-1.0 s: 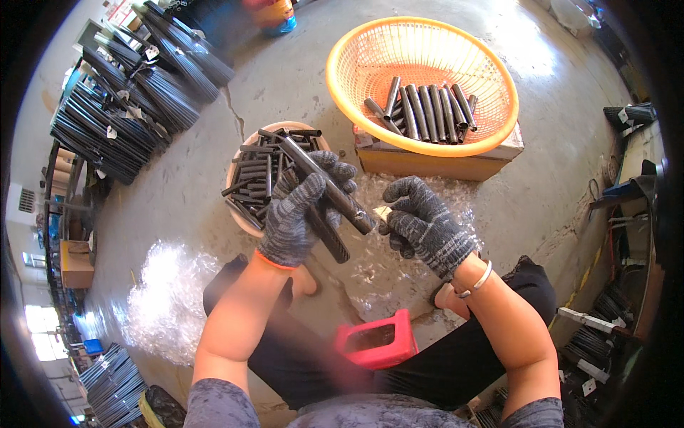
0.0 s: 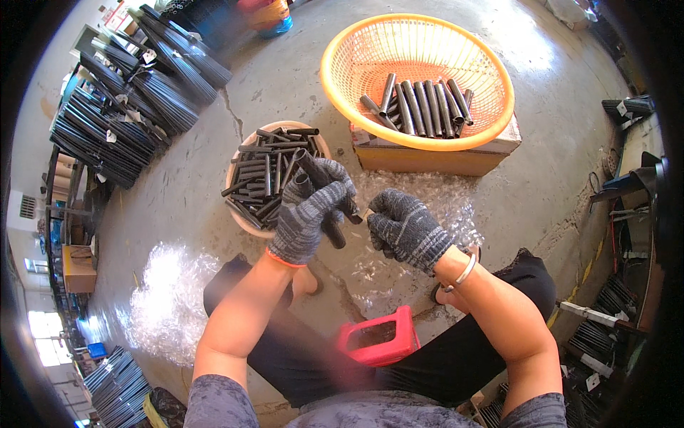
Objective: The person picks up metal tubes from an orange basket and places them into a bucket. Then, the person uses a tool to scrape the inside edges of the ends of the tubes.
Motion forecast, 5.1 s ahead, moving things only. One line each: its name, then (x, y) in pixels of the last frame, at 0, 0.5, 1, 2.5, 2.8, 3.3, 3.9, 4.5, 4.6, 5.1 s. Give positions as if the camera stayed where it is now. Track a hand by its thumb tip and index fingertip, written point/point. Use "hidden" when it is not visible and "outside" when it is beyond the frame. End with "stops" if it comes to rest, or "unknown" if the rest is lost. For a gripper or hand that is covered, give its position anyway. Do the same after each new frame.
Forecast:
dark metal tube: (322, 214) (327, 220) (322, 220) (323, 220) (325, 218) (335, 227) (332, 227) (326, 231) stops
small scraper blade: (367, 216) (367, 209) (361, 212) (375, 225) (372, 226) (376, 217) (381, 207) (376, 210) stops
left hand: (341, 186)/(341, 173) (332, 174)/(335, 166) (328, 174)/(331, 167) (328, 188)/(337, 161) (332, 190)/(339, 162) (354, 209)/(357, 174) (346, 193)/(347, 164) (330, 189)/(340, 165) (327, 185)/(338, 165) (322, 170)/(336, 159)
right hand: (368, 216)/(372, 221) (376, 213)/(382, 209) (381, 224)/(371, 212) (376, 219)/(378, 222) (372, 224)/(379, 225) (376, 223)/(378, 217) (383, 216)/(384, 208) (386, 218)/(386, 211) (383, 222)/(384, 214) (380, 225)/(382, 220)

